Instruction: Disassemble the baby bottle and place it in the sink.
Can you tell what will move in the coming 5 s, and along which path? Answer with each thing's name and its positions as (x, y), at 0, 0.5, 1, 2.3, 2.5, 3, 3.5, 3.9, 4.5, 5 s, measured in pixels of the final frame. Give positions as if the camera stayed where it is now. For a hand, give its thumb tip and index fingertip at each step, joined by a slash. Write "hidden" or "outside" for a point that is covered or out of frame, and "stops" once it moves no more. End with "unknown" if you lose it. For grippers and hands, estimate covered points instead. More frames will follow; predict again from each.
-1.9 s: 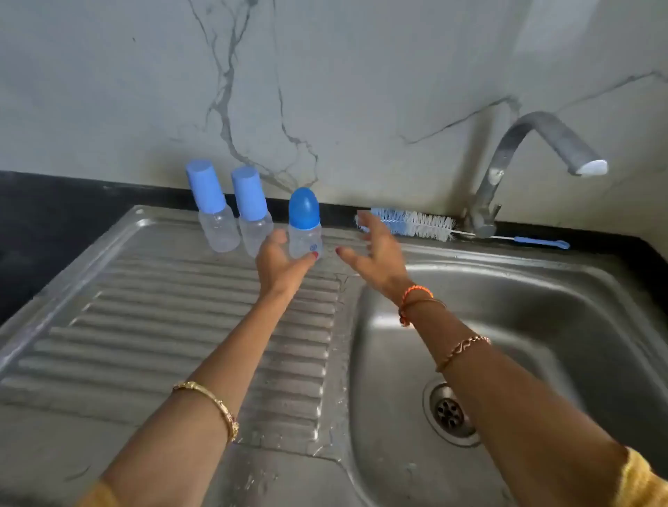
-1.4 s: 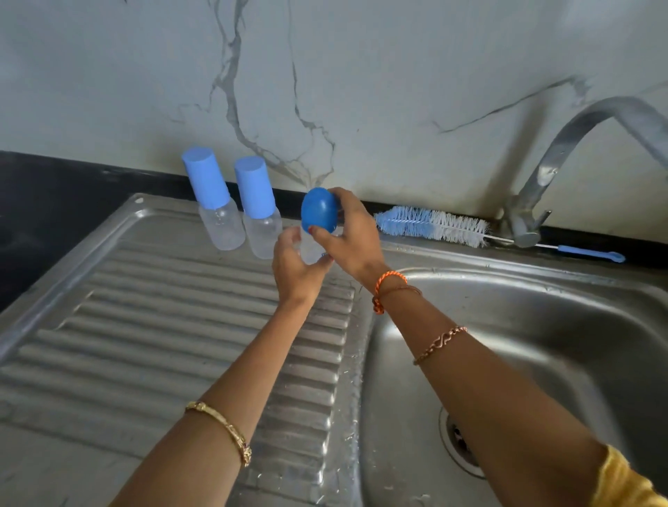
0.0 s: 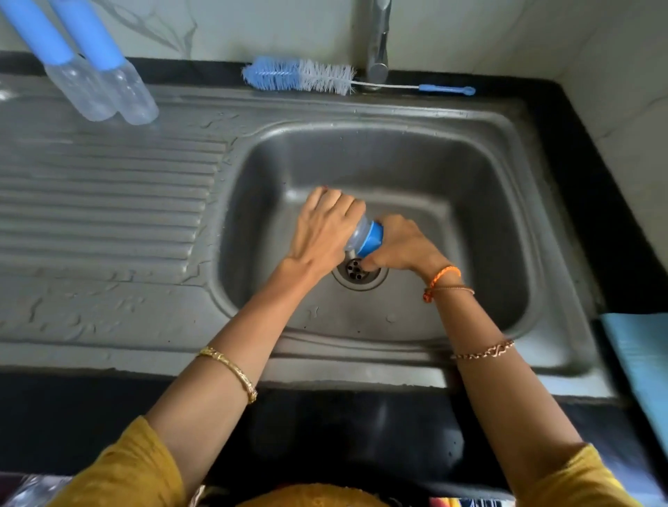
small clear baby bottle body: (355, 234) (325, 257) (324, 244) (337, 245) (329, 233) (333, 245) (321, 278) (353, 265) stops
dark blue dome bottle cap: (375, 239) (361, 238) (398, 273) (386, 306) stops
light blue bottle collar ring: (366, 238) (353, 240) (347, 239) (365, 239) (408, 217) (406, 245) (389, 242) (360, 233) (343, 220) (347, 223)
clear silicone bottle nipple: hidden hidden (366, 232) hidden hidden hidden hidden (375, 236) (355, 227) (347, 230)
left hand: (334, 238)/(349, 219) (347, 276)/(338, 262) (338, 269)/(335, 230) (346, 273)/(341, 258) (352, 249)/(346, 234) (346, 272)/(331, 237) (331, 305)/(320, 258) (354, 218)/(358, 213) (342, 204)/(350, 209) (338, 204)/(349, 207)
right hand: (359, 266)/(366, 241) (373, 233)/(362, 224) (399, 292)/(405, 266) (378, 248)/(370, 224) (397, 229)/(412, 199) (378, 257)/(405, 245) (371, 260)/(384, 236) (358, 245)/(355, 231) (357, 229)/(350, 217) (348, 236)/(345, 216)

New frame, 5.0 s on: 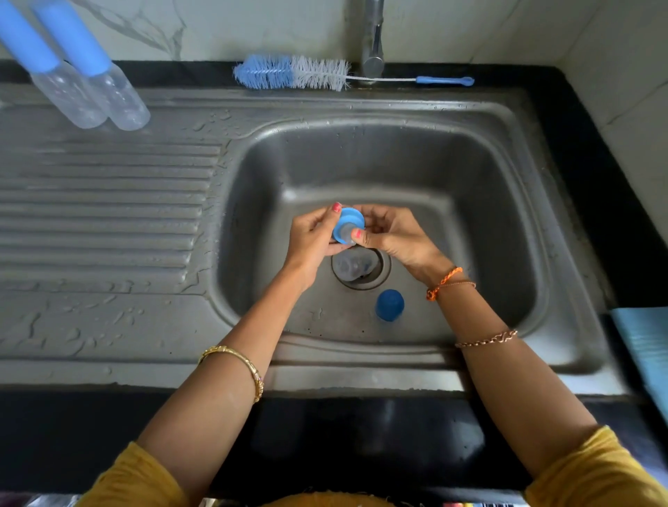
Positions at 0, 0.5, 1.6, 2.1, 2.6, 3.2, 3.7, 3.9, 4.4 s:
light blue bottle collar ring: (348, 225) (350, 221) (362, 218) (355, 223) (394, 229) (399, 271) stops
clear silicone bottle nipple: (348, 231) (348, 231) hidden (334, 229) hidden hidden hidden hidden hidden
left hand: (337, 205)/(348, 208) (337, 206)/(347, 204) (351, 211)/(356, 209) (337, 215)/(334, 206) (334, 230)/(328, 214) (320, 271)/(308, 255) (327, 261)/(318, 236) (331, 254)/(323, 237) (348, 221)/(348, 200)
right hand: (349, 237)/(345, 216) (346, 223)/(350, 212) (361, 218)/(355, 209) (361, 223)/(358, 211) (399, 223)/(399, 226) (399, 264)/(409, 253) (406, 227)/(410, 208) (399, 237)/(411, 225) (426, 143)/(449, 114)

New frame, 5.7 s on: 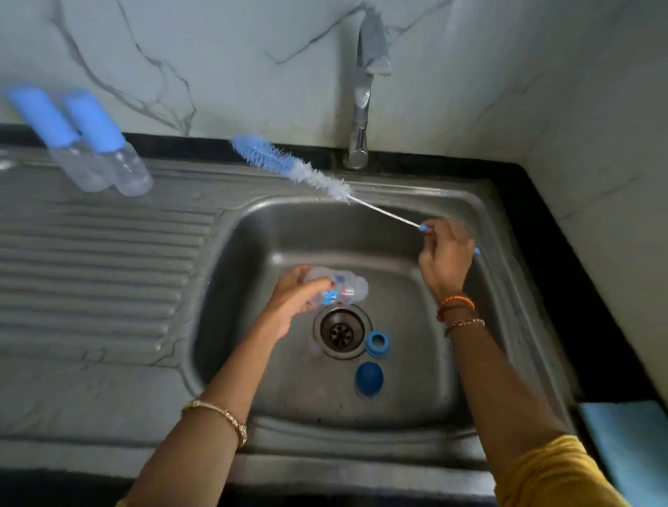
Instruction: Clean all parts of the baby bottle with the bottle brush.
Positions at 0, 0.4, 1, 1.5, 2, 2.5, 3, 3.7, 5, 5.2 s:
small clear baby bottle body: (336, 287) (236, 223) (161, 166) (175, 179) (220, 197) (207, 197) (192, 207) (196, 198) (200, 190) (207, 193)
blue and white bottle brush: (329, 185) (323, 187) (291, 255) (285, 256) (297, 251) (284, 246) (268, 266) (274, 250) (267, 255) (281, 245)
left hand: (332, 281)/(324, 273) (213, 196)/(228, 207) (114, 122)/(140, 142) (151, 147)/(164, 161) (194, 168)/(220, 180) (180, 164)/(199, 173) (165, 171)/(171, 183) (165, 163)/(176, 175) (153, 145)/(181, 157) (168, 157)/(183, 168)
right hand: (431, 232)/(421, 227) (423, 274)/(412, 267) (412, 302)/(410, 302) (405, 298)/(406, 301) (394, 307)/(386, 317) (391, 310)/(396, 306) (363, 327)/(373, 331) (364, 325)/(364, 322) (358, 324)/(361, 330) (373, 309)/(373, 312)

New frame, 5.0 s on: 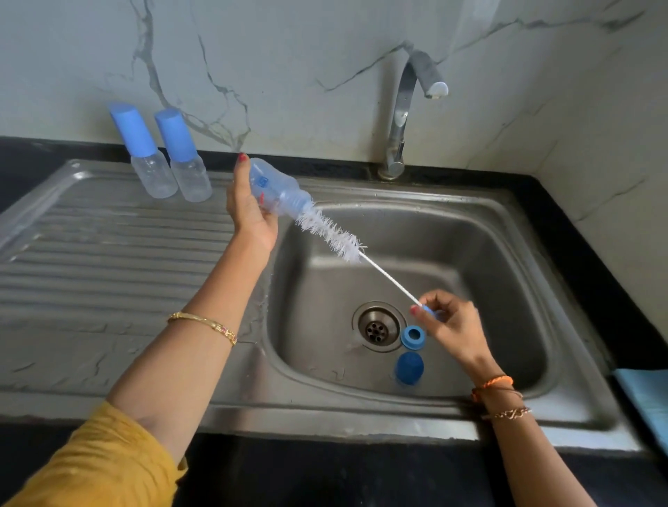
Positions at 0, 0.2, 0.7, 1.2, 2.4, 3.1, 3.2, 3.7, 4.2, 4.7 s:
small clear baby bottle body: (278, 190) (283, 193) (282, 189) (281, 215) (276, 194) (284, 192) (279, 187) (287, 185) (275, 189) (269, 188)
blue and white bottle brush: (341, 241) (352, 233) (343, 251) (328, 276) (330, 253) (352, 239) (353, 244) (354, 234) (346, 239) (357, 250)
left hand: (247, 152)/(258, 164) (254, 163)/(259, 173) (264, 152)/(273, 170) (279, 179)/(267, 193) (259, 155)/(257, 169) (265, 164)/(272, 170) (250, 164)/(272, 168) (265, 163)/(268, 162) (249, 161)/(257, 167) (235, 168)/(253, 167)
right hand: (412, 306)/(415, 310) (425, 293)/(423, 297) (411, 324)/(425, 344) (393, 328)/(413, 352) (399, 309)/(407, 332) (432, 294)/(424, 315) (422, 303)/(424, 325) (420, 294)/(415, 310) (423, 286)/(424, 290) (427, 297)/(441, 324)

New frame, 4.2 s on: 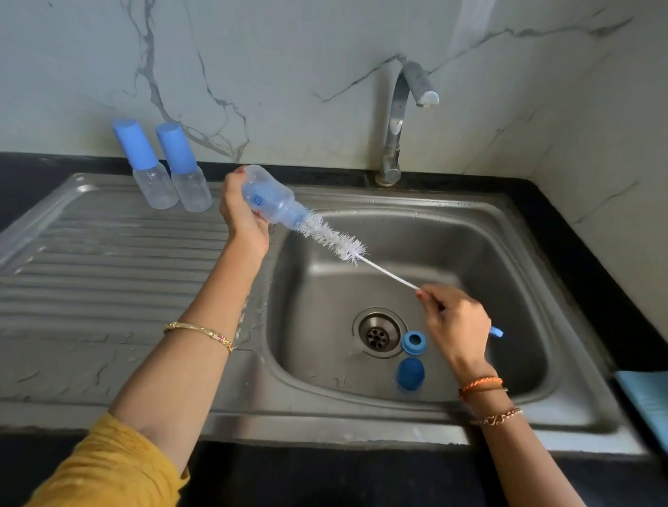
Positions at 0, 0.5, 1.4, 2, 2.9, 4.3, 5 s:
small clear baby bottle body: (271, 198) (267, 197) (265, 185) (325, 327) (332, 355) (341, 352) (341, 352)
light blue bottle collar ring: (414, 343) (414, 343) (414, 343) (414, 343) (414, 343) (347, 229) (298, 194)
blue and white bottle brush: (343, 246) (355, 256) (391, 219) (369, 258) (387, 253) (417, 225) (373, 239)
left hand: (246, 171)/(254, 177) (234, 178)/(251, 177) (236, 153)/(240, 167) (349, 304)/(334, 303) (353, 335)/(333, 304) (344, 220)/(346, 227) (291, 185)/(298, 186)
right hand: (421, 290)/(421, 295) (425, 301)/(439, 328) (466, 277)/(462, 294) (441, 283)/(440, 287) (453, 285)/(461, 300) (478, 269)/(488, 293) (441, 271)/(461, 290)

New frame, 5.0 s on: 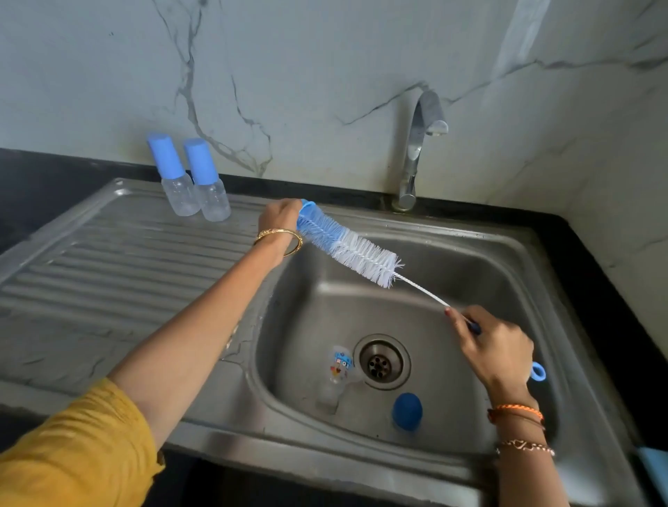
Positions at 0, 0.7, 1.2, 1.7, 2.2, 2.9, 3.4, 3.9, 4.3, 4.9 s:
light blue bottle collar ring: (305, 212) (296, 211) (291, 196) (280, 208) (274, 202) (281, 201) (278, 197) (290, 190) (266, 193) (261, 191)
blue and white bottle brush: (375, 263) (369, 260) (361, 263) (362, 255) (354, 256) (365, 255) (347, 258) (351, 268) (346, 241) (334, 243)
left hand: (299, 203)/(307, 204) (292, 195)/(296, 194) (279, 177)/(293, 184) (272, 190)/(283, 194) (260, 183)/(271, 188) (270, 183)/(283, 187) (269, 180)/(277, 185) (279, 176)/(289, 174) (251, 181)/(260, 179) (261, 175)/(259, 174)
right hand: (443, 305)/(464, 327) (423, 319)/(428, 327) (426, 317)/(428, 337) (447, 296)/(443, 305) (423, 299)/(425, 308) (428, 306)/(421, 314) (409, 303)/(408, 312) (396, 319)/(389, 331) (442, 301)/(446, 303) (417, 310)/(415, 313)

